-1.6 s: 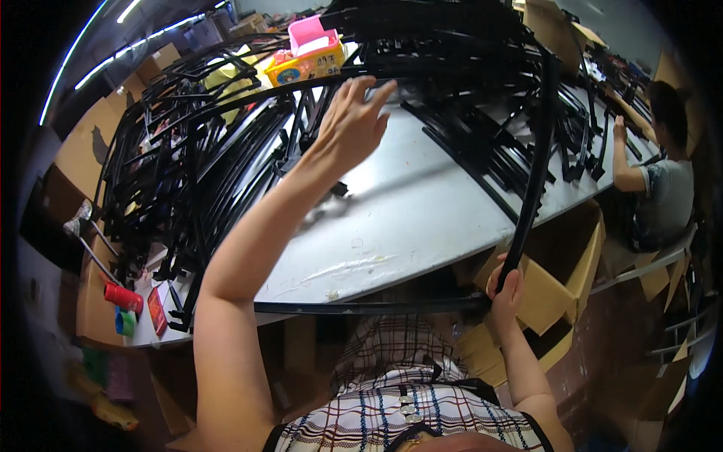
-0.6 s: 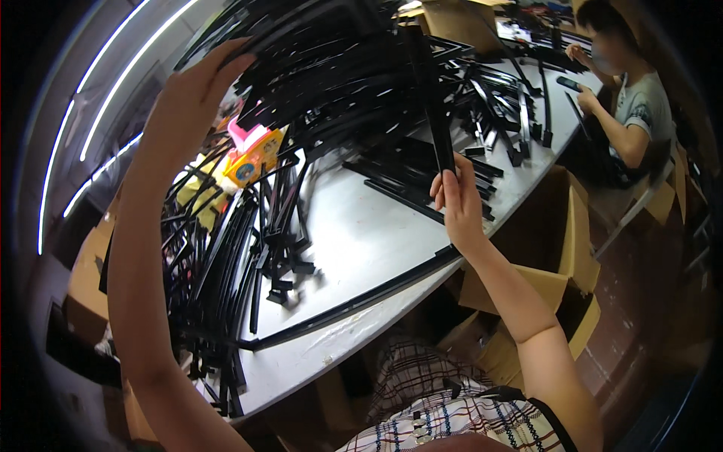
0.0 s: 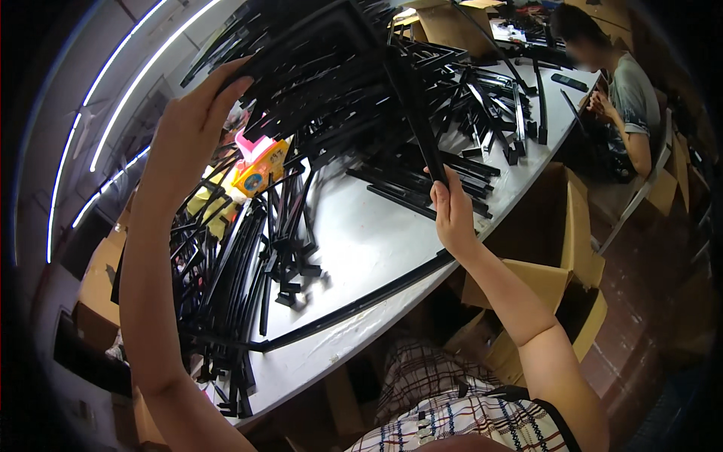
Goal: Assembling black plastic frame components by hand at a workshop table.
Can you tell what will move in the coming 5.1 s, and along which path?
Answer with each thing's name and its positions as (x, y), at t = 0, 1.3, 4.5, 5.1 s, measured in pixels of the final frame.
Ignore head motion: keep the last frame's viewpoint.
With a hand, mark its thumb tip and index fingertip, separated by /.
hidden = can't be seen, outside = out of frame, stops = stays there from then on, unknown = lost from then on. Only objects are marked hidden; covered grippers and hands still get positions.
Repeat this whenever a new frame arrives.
large rectangular black plastic frame: (311, 186) (310, 189) (251, 259) (209, 298)
left hand: (238, 86)/(241, 62) outside/(327, 5) (221, 338)/(208, 324) (236, 426)/(244, 417)
right hand: (437, 182)/(431, 166) (435, 181)/(428, 164) (448, 62)/(470, 17) (326, 162)/(317, 129)

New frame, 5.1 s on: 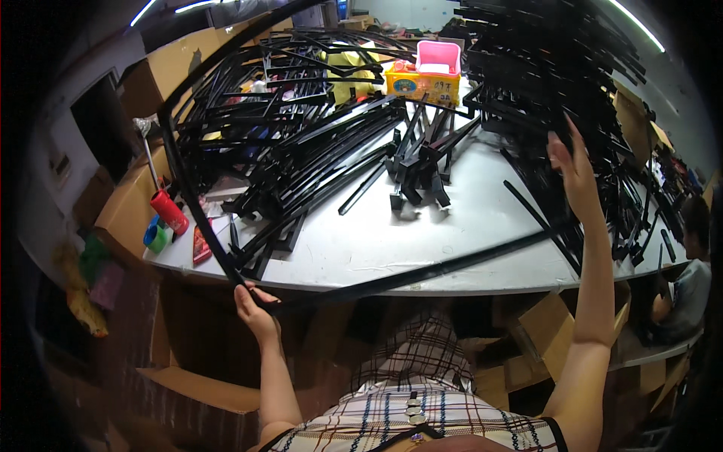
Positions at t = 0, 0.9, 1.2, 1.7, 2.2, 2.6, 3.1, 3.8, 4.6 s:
large rectangular black plastic frame: (367, 141) (325, 62) hidden hidden hidden hidden hidden hidden hidden
long black L-shaped plastic piece: hidden hidden hidden hidden hidden hidden (299, 191) (297, 202) (313, 206)
left hand: (237, 286)/(251, 282) (333, 76)/(325, 78) (320, 163)/(312, 153) (312, 278)/(304, 255) (349, 330)/(332, 304) (311, 271)/(303, 251) (274, 216)/(271, 214) (262, 253)/(251, 229) (328, 245)/(310, 232)
right hand: (562, 145)/(570, 120) (522, 262)/(520, 253) (495, 258)/(488, 247) (354, 350)/(307, 415) unknown

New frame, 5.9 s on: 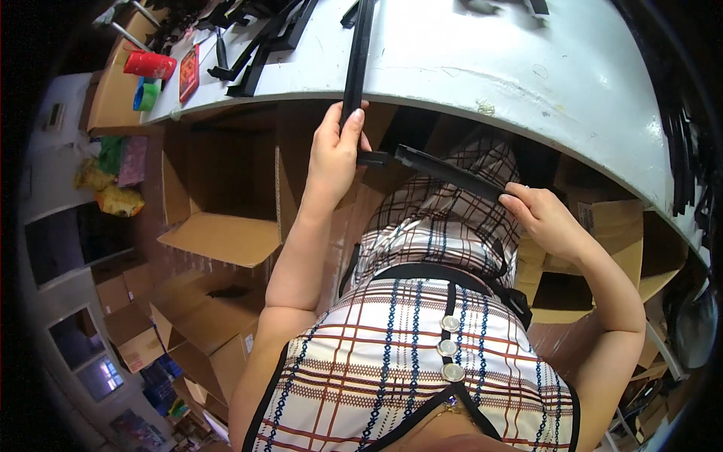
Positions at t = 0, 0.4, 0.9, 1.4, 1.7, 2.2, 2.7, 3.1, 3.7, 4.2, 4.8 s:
long black L-shaped plastic piece: (358, 62) (359, 61) (367, 63) (370, 56) (360, 50) (347, 60) (347, 62) (349, 63) (360, 67) (365, 68) (381, 69)
straight black plastic strip: (503, 195) (491, 204) (570, 150) (547, 128) (577, 117) (471, 199) (465, 210) (468, 208) (466, 207) (462, 204) (473, 191)
left hand: (361, 111)/(368, 110) (362, 108)/(371, 110) (375, 113)/(383, 116) (405, 136)/(402, 122) (359, 106)/(380, 116) (347, 107)/(359, 121) (347, 109)/(358, 124) (350, 110)/(360, 129) (355, 117)/(358, 133) (365, 123)/(367, 136) (392, 101)/(380, 130)
right hand: (506, 198)/(520, 208) (492, 205)/(500, 223) (604, 143)/(595, 127) (583, 123)/(573, 112) (582, 115)/(551, 99) (469, 200)/(477, 214) (467, 208)/(490, 241) (471, 205)/(485, 240) (470, 206)/(497, 238) (466, 201)/(487, 231) (463, 216)/(482, 199)

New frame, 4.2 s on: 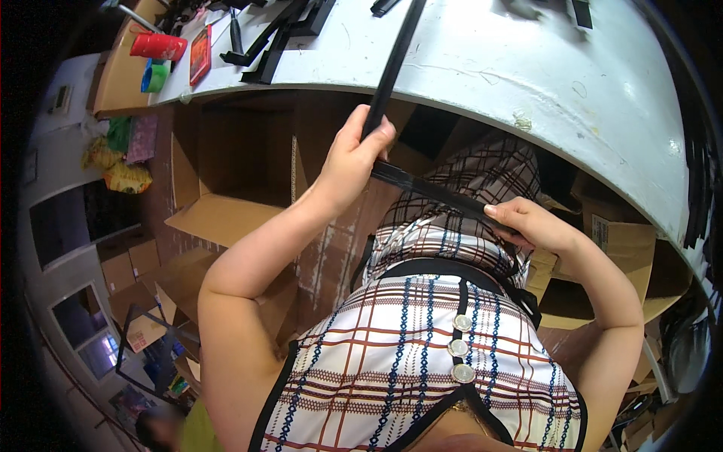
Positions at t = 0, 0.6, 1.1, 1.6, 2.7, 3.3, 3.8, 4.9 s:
long black L-shaped plastic piece: (394, 62) (410, 64) (427, 70) (411, 74) (396, 75) hidden hidden hidden
straight black plastic strip: (483, 214) (493, 205) (504, 207) (511, 216) (360, 168) (398, 86) (402, 89) (433, 105)
left hand: (392, 121)/(392, 134) (420, 100)/(406, 129) (435, 108)/(421, 139) (417, 122)/(407, 153) (388, 66)/(380, 100) (450, 138)/(441, 122) (454, 138)/(449, 123) (470, 132)/(470, 131)
right hand: (485, 206)/(503, 237) (480, 218)/(500, 203) (488, 222)/(509, 210) (479, 230)/(505, 212) (420, 136)/(412, 115) outside outside (560, 200)/(546, 191)

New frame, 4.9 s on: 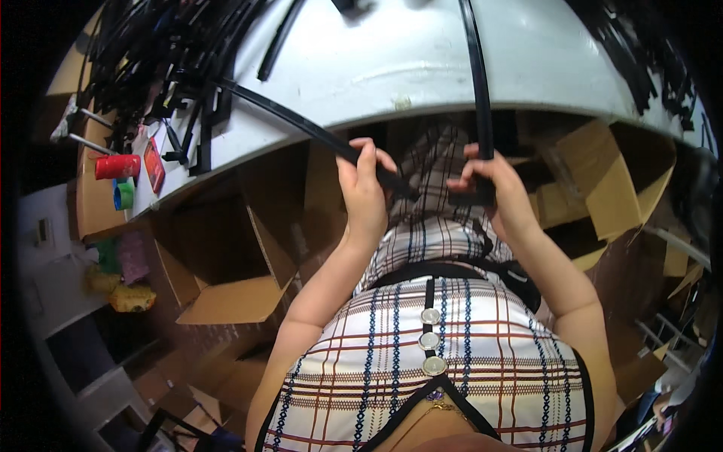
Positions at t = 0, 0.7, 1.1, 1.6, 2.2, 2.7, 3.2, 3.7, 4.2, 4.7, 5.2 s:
long black L-shaped plastic piece: hidden (269, 38) (273, 34) (310, 26) (287, 33) (266, 48) (269, 35) (249, 36) (233, 36) (237, 49) (226, 42)
straight black plastic strip: (328, 138) (376, 138) (372, 133) (390, 161) (373, 158) (365, 159) (373, 154) (365, 164) (356, 166) (364, 161) (355, 162)
long black L-shaped plastic piece: (481, 90) (520, 109) (538, 124) (539, 130) (533, 119) (537, 113) (537, 103) (536, 79) (535, 73) (540, 61) (546, 59)
left hand: (367, 143)/(370, 142) (407, 179)/(399, 196) (433, 178)/(454, 154) (448, 202)/(467, 178) (443, 197)/(455, 175) (448, 193)/(455, 169) (459, 195)/(462, 172) (265, 66)/(246, 69) (227, 74)/(224, 78) (272, 59)/(263, 66) (239, 69)/(225, 76)
right hand: (481, 156)/(466, 157) (517, 138)/(501, 162) (540, 158)/(517, 175) (546, 158)/(517, 166) (537, 154)/(508, 162) (541, 142)/(512, 153) (541, 140)/(514, 152) (515, 132)/(501, 135) (508, 139)/(493, 136) (522, 129)/(504, 129) (524, 136)/(507, 136)

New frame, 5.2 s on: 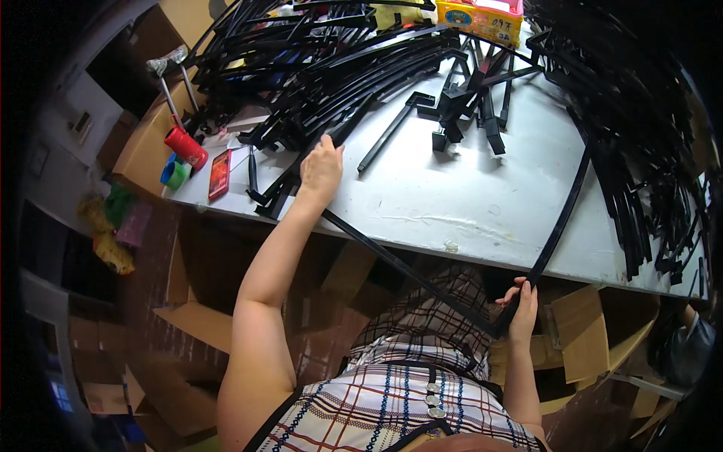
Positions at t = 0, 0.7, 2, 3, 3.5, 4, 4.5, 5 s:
long black L-shaped plastic piece: (350, 124) (363, 87) (373, 107) (417, 41) (427, 61) (415, 62) (400, 50) hidden
straight black plastic strip: (401, 267) (334, 272) (318, 271) (299, 184) (290, 186) (286, 163) (273, 160) (295, 153)
long black L-shaped plastic piece: (559, 226) (528, 284) (506, 286) (439, 282) (422, 281) (407, 285) (432, 238) (467, 214)
left hand: (341, 148)/(328, 146) (312, 135)/(303, 125) (317, 138)/(317, 129) (371, 42)/(367, 37) (357, 68)/(354, 64) (367, 215)/(379, 189) (338, 239)/(358, 225) (368, 231)/(394, 201)
right hand: (526, 282)/(514, 279) (496, 294)/(502, 320) (426, 82)/(417, 72) (506, 92)/(496, 68) (403, 279)/(407, 257) (406, 295)/(416, 283) (469, 248)/(471, 229) (521, 208)/(527, 182)

